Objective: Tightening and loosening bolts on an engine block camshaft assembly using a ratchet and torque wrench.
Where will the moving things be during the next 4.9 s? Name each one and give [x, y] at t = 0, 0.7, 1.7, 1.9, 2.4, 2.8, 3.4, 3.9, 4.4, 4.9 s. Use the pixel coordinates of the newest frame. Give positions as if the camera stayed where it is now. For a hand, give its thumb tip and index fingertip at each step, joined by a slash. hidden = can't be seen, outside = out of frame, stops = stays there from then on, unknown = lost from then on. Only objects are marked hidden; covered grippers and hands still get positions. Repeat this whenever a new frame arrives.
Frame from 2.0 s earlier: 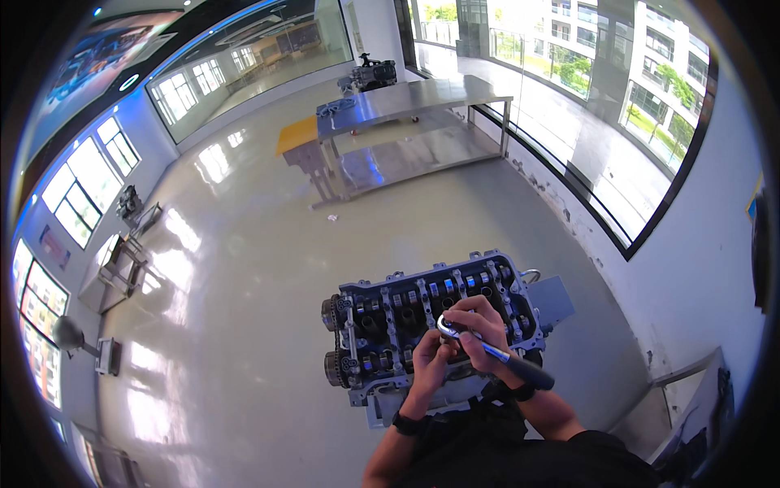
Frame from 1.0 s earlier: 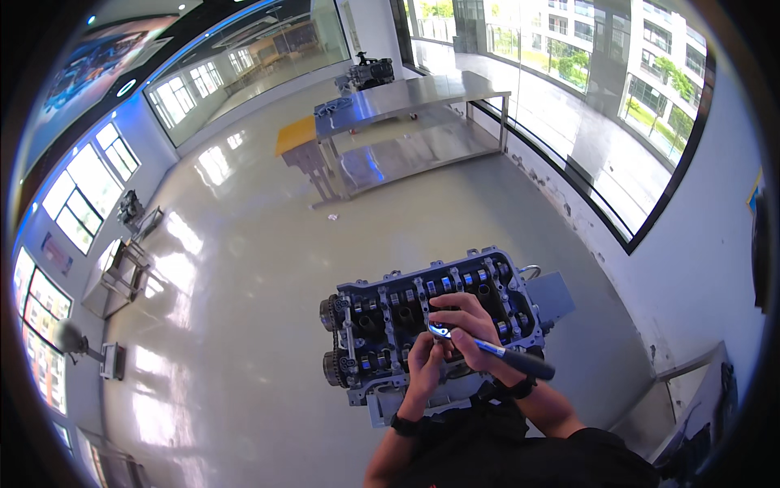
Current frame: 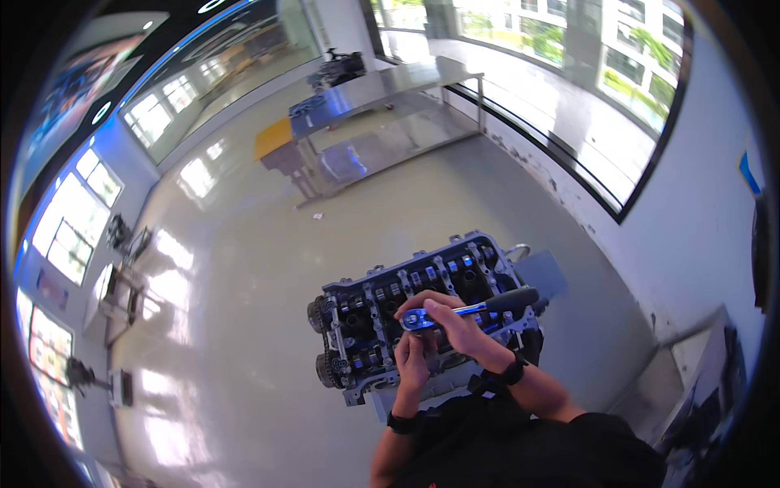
chrome ratchet wrench with black grip: [470, 310] [427, 319] [450, 331] [462, 333] [461, 329] [421, 313] [440, 303] [474, 376] [459, 379] [454, 366]
left hand: [412, 338]/[429, 338] [516, 434]/[519, 426] [508, 446]/[515, 441] [522, 449]/[529, 441] [531, 454]/[523, 445] [491, 448]/[476, 446] [479, 446]/[465, 446] [501, 447]/[490, 443] [491, 431]/[488, 420] [431, 348]/[427, 324]
right hand: [428, 303]/[405, 310] [405, 318]/[384, 329] [414, 316]/[388, 325] [414, 319]/[391, 324] [416, 323]/[391, 324] [413, 320]/[391, 322] [436, 327]/[412, 327] [413, 346]/[393, 335] [416, 378]/[404, 345] [428, 359]/[415, 320]

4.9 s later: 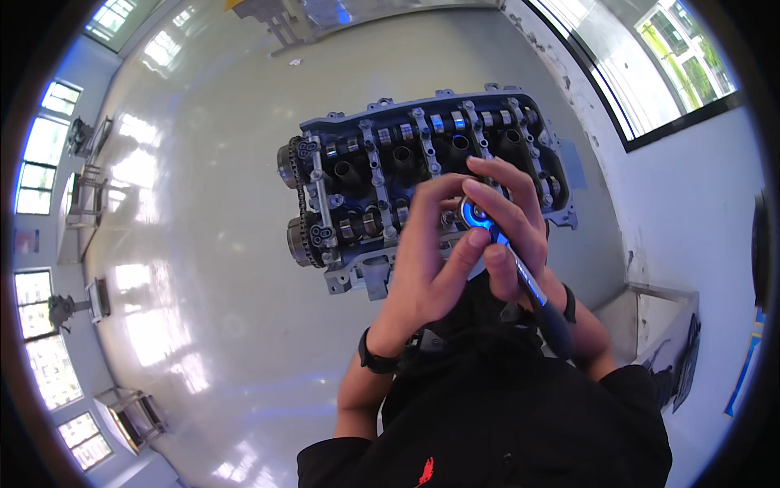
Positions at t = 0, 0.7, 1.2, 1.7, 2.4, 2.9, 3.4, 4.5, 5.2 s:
chrome ratchet wrench with black grip: [524, 276] [571, 221] [498, 293] [547, 199] [491, 288] [497, 189] [525, 183] [543, 177] [548, 215]
left hand: [487, 237]/[478, 195] [474, 354]/[484, 342] [456, 248]/[463, 208] [446, 220]/[473, 211] [382, 238]/[391, 202] [406, 199]/[448, 191] [440, 192]/[457, 186] [439, 200]/[443, 233] [422, 188]/[432, 229]
right hand: [497, 260]/[477, 188] [553, 227]/[488, 161] [500, 255]/[503, 184] [503, 188]/[452, 164] [459, 237]/[436, 198] [481, 184]/[443, 143] [554, 163]/[513, 143] [605, 126]/[607, 169] [629, 197]/[617, 235]

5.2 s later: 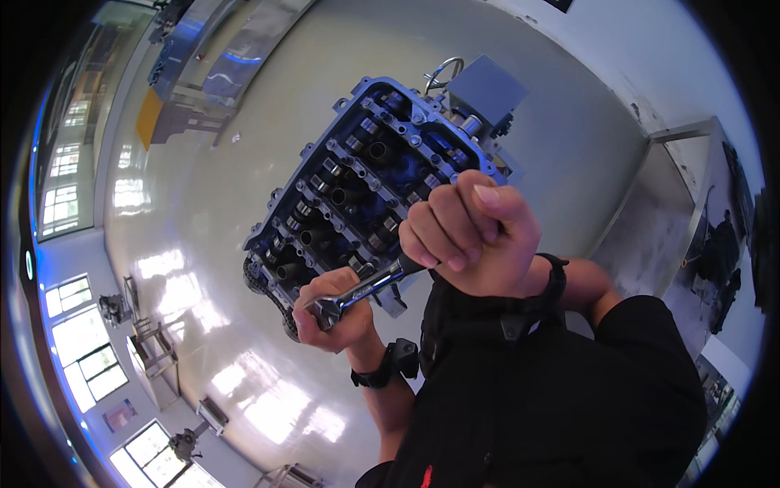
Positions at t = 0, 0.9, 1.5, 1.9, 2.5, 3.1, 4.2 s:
chrome ratchet wrench with black grip: [392, 271] [371, 244] [371, 258] [433, 273] [461, 251] [443, 309] [431, 204]
left hand: [292, 316]/[334, 316] [295, 308]/[337, 309] [295, 308]/[334, 311] [295, 338]/[342, 321] [300, 253]/[351, 261] [286, 280]/[360, 263] [295, 259]/[362, 260]
right hand: [479, 183]/[493, 234] [437, 118]/[452, 174] [435, 132]/[450, 181] [562, 151]/[537, 201] [566, 238]/[555, 248] [511, 363]/[515, 346] [496, 238]/[481, 216]

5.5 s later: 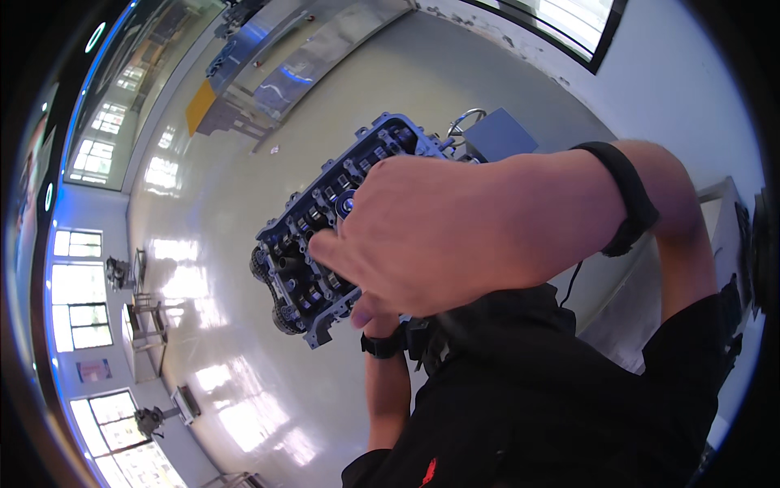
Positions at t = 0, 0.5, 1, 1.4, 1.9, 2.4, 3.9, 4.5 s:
chrome ratchet wrench with black grip: [351, 210] [286, 254] [322, 209] [337, 350] [422, 266] [293, 140] [307, 167] [358, 107]
left hand: [363, 250]/[369, 231] [368, 275]/[380, 252] [327, 235]/[362, 225] [367, 227]/[367, 229] [340, 248]/[373, 236] [335, 241]/[366, 232] [345, 240]/[362, 209] [339, 230]/[362, 212]
right hand: [411, 297]/[400, 257] [351, 289]/[323, 272] [338, 240]/[362, 195] [328, 339]/[347, 285] [380, 249]/[437, 213] [294, 265]/[327, 221] [351, 260]/[390, 219] [319, 257]/[340, 200]

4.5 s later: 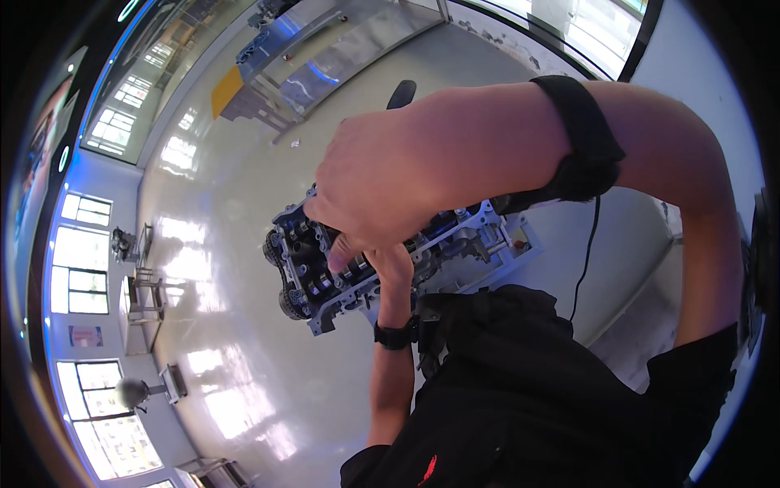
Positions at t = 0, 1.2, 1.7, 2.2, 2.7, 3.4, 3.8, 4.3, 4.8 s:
chrome ratchet wrench with black grip: [396, 105] [389, 311] [347, 221] [362, 324] [289, 218] [440, 264] [444, 203] [451, 279] [289, 225]
left hand: [362, 217]/[385, 204] [381, 254]/[394, 227] [334, 226]/[370, 210] [395, 255]/[405, 241] [367, 222]/[387, 222] [370, 211]/[402, 216] [358, 215]/[393, 236] [369, 211]/[397, 232] [385, 248]/[384, 233]
right hand: [347, 231]/[371, 185] [334, 322]/[321, 253] [331, 241]/[338, 189] [363, 297]/[363, 271] [334, 233]/[326, 221] [487, 299]/[487, 267] [471, 199]/[483, 175] [496, 355]/[444, 301] [326, 303]/[303, 252]

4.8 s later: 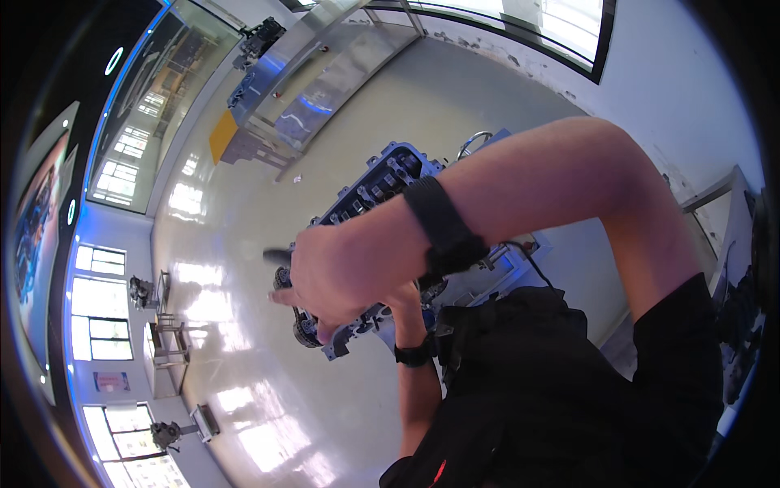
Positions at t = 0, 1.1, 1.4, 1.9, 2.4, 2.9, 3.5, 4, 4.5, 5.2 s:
chrome ratchet wrench with black grip: [290, 259] [326, 190] [348, 191] [373, 192] [422, 220] [424, 182] [434, 196] [441, 188] [455, 249] [457, 263]
left hand: [380, 270]/[380, 256] [401, 254]/[413, 234] [391, 241]/[403, 231] [401, 251]/[416, 244] [385, 262]/[402, 251] [387, 256]/[410, 245] [389, 260]/[412, 241] [401, 247]/[405, 232] [413, 226]/[421, 249] [406, 228]/[418, 258]
right hand: [330, 326]/[306, 282] [316, 256]/[330, 224] [375, 199]/[382, 167] [373, 218]/[348, 196] [424, 219]/[407, 185] [432, 185]/[426, 156] [451, 183]/[439, 155] [479, 191]/[466, 159] [494, 278]/[491, 249] [505, 274]/[507, 257]

